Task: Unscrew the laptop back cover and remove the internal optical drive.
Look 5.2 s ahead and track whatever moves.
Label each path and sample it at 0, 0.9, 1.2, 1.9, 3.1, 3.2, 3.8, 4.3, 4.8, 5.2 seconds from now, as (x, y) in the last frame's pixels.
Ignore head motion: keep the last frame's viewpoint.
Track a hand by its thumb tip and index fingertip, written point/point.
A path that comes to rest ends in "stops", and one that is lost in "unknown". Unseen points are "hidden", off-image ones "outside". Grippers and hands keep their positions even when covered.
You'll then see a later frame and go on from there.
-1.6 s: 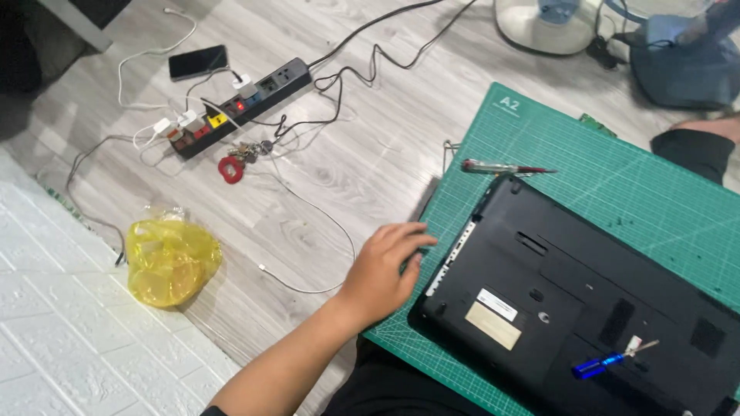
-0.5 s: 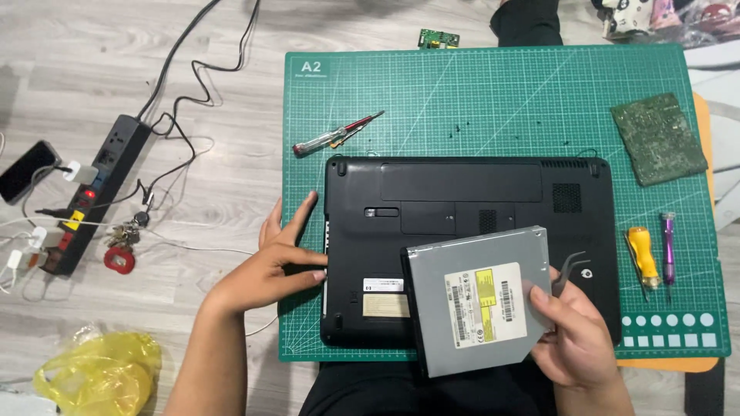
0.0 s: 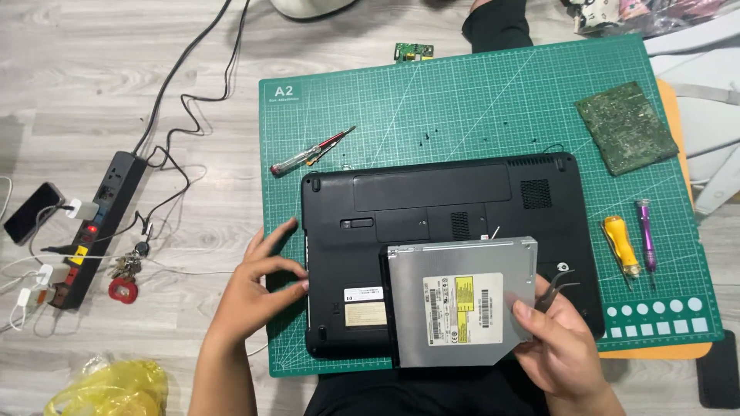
silver optical drive: (460, 304) (454, 305) (440, 313) (457, 308) (430, 359) (428, 362) (424, 370) (440, 358) (446, 344) (448, 341)
black curved tweezers: (550, 295) (521, 307) (514, 311) (559, 348) hidden hidden hidden hidden hidden hidden
left hand: (310, 292)/(304, 285) (426, 374)/(455, 258) (427, 378)/(463, 255) (382, 265)/(407, 241) (395, 397)/(400, 369) (400, 406)/(402, 375) outside/(398, 393) outside/(395, 402) outside/(402, 405) (386, 399)/(400, 401)
right hand: (520, 311)/(499, 269) (486, 330)/(473, 273) (499, 341)/(470, 279) (506, 339)/(511, 302) (514, 336)/(471, 336) (511, 335)/(473, 335) (487, 356)/(464, 339) (488, 348)/(462, 329) (489, 346)/(469, 322) (493, 346)/(464, 324)

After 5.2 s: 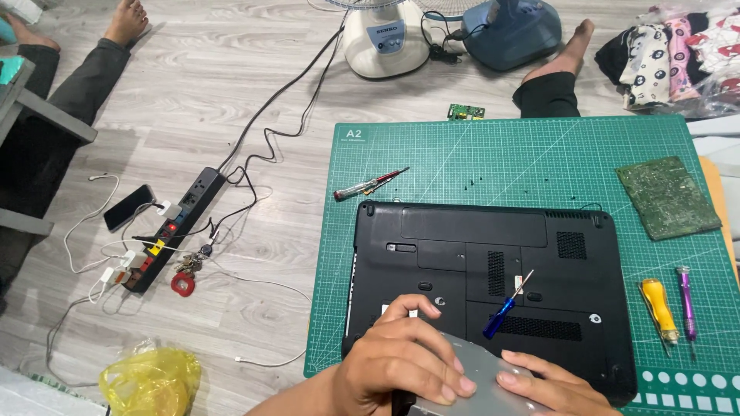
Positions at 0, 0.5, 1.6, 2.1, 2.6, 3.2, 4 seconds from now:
silver optical drive: (483, 381) (496, 382) (470, 378) (472, 368) (475, 366) (452, 324) (460, 320)
black curved tweezers: hidden hidden (570, 368) (573, 357) (564, 362) (595, 313) (585, 309)
left hand: (431, 392)/(441, 399) (434, 370)/(452, 343) (422, 326)/(414, 256) outside/(459, 313) outside/(500, 316) (441, 397)/(473, 275) (449, 375)/(473, 277)
right hand: (529, 410)/(499, 378) (543, 406)/(535, 343) (521, 382)/(508, 322) (521, 368)/(508, 312) (524, 367)/(509, 312) (596, 335)/(593, 296) (690, 361)/(696, 341)

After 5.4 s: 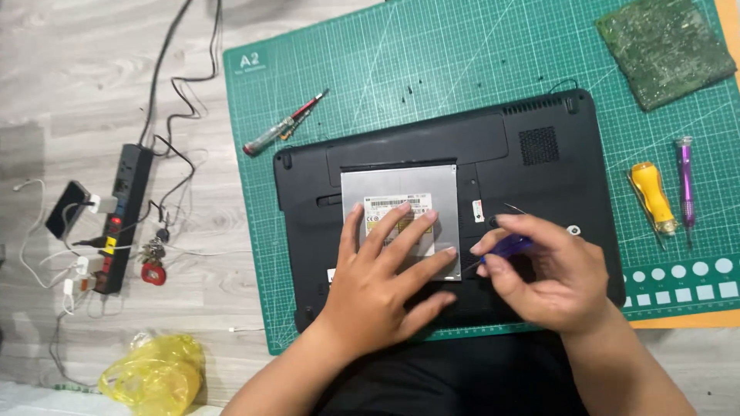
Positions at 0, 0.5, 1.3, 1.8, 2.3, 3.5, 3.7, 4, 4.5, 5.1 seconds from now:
silver optical drive: (400, 220) (401, 214) (403, 213) (401, 216) (401, 216) (395, 225) (397, 225) (403, 233) (408, 239) (416, 243)
small blue screwdriver: (499, 248) (478, 245) (464, 254) (464, 252) (461, 261) (451, 270) (457, 278) (465, 289) (479, 309) (487, 316)
left hand: (453, 294)/(451, 250) (440, 272)/(449, 240) (438, 273)/(445, 240) (436, 274)/(443, 242) (434, 273)/(441, 243) (431, 281)/(436, 252) (438, 281)/(440, 247) (457, 300)/(476, 278) (472, 306)/(473, 302) (464, 310)/(463, 255)
right hand: (490, 264)/(504, 219) (480, 266)/(494, 231) (477, 277)/(497, 279) (484, 282)/(496, 250) (472, 295)/(484, 288) (479, 327)/(453, 303) (463, 349)/(452, 345) (442, 326)/(441, 339) (483, 318)/(507, 321) (513, 383)/(509, 350)

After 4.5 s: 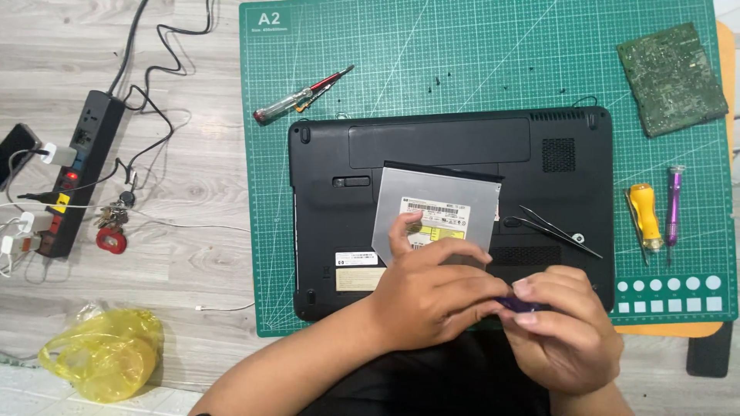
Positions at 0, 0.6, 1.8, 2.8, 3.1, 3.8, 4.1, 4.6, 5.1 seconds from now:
silver optical drive: (437, 225) (435, 228) (435, 224) (441, 218) (438, 218) (442, 243) (442, 242) (445, 242) (449, 254)
small blue screwdriver: (516, 304) (513, 312) (506, 313) (500, 307) (519, 293) (569, 258) stops
yellow screwdriver handle: (645, 216) (645, 216) (645, 216) (645, 216) (645, 216) (652, 206) (737, 238) outside (655, 279)
thin metal screwdriver shaft: (636, 230) (636, 230) (636, 230) (636, 230) (636, 230) (636, 230) (636, 230) (636, 230) (622, 237)
left hand: (500, 299)/(501, 295) (476, 299)/(486, 245) (477, 291)/(484, 244) (479, 279)/(487, 237) (433, 312)/(413, 304) (478, 307)/(488, 251) (477, 305)/(486, 250) (481, 300)/(487, 245) (483, 312)/(487, 256)
right hand: (497, 308)/(530, 314) (525, 372)/(525, 342) (518, 374)/(515, 357) (520, 350)/(520, 319) unknown

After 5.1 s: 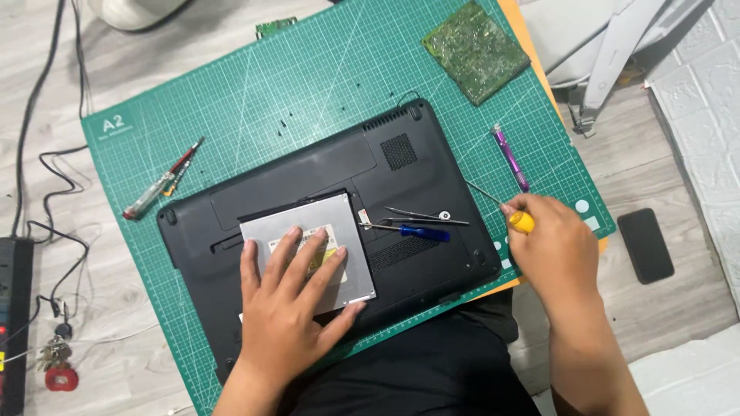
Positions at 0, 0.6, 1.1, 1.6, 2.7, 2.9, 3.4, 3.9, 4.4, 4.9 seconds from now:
yellow screwdriver handle: (521, 222) (590, 231) (519, 331) (455, 345) (425, 305) (420, 314) (400, 328) (459, 326) (497, 310) (450, 290)
thin metal screwdriver shaft: (486, 194) (529, 200) (431, 319) (366, 324) (377, 332) (376, 334) (387, 334) (398, 334) (401, 327) (381, 285)
left hand: (362, 299)/(343, 248) (359, 299)/(339, 252) (381, 346)/(366, 311) (341, 344)/(342, 330) (371, 343)/(389, 354) (372, 343)/(385, 350) (381, 337)/(379, 313) (382, 340)/(384, 343) (376, 330)/(362, 276) (359, 299)/(356, 265)
right hand: (514, 214)/(518, 208) (572, 211)/(575, 197) (473, 307)/(500, 300) (411, 333)/(421, 316) (446, 304)/(446, 281) (438, 313)/(440, 287) (410, 346)/(421, 323) (475, 343)/(500, 330) (549, 302)/(486, 312) (438, 297)/(471, 273)

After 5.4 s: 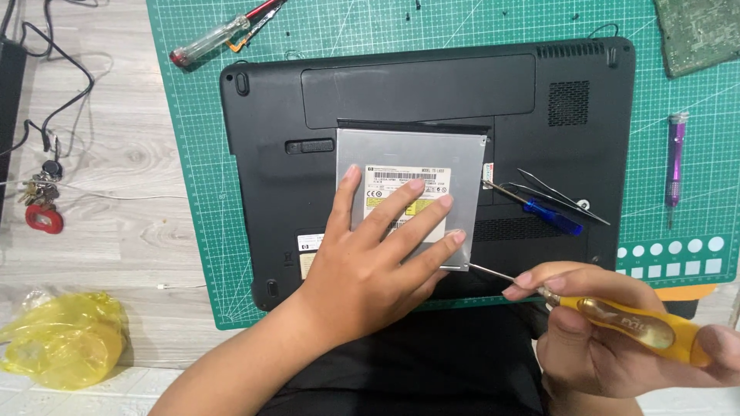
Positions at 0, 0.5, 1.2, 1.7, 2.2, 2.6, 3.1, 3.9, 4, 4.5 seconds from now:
silver optical drive: (408, 194) (412, 195) (410, 195) (409, 195) (408, 196) (411, 202) (412, 204) (423, 202) stops
yellow screwdriver handle: (627, 326) (614, 344) (628, 335) (568, 373) (541, 324) (522, 323) (516, 330) (505, 306) (512, 313) (520, 312)
thin metal screwdriver shaft: (501, 276) (495, 281) (499, 278) (479, 280) (489, 283) (482, 291) hidden hidden hidden hidden
left hand: (438, 264)/(455, 233) (439, 263)/(455, 234) (439, 261)/(453, 235) (440, 256)/(451, 235) (437, 264)/(449, 237) (449, 301)/(467, 252) (487, 312)/(516, 308) (501, 321)/(520, 301) (496, 323)/(539, 301) (499, 315)/(540, 299)
right hand: (573, 313)/(700, 334) (545, 322)/(559, 294) (558, 300)/(553, 284) (515, 349)/(522, 326) (554, 376)/(558, 374) (525, 373)/(519, 381) (486, 354)/(527, 336) (526, 365)/(498, 335) (538, 398)/(507, 364) (537, 397)/(501, 350)

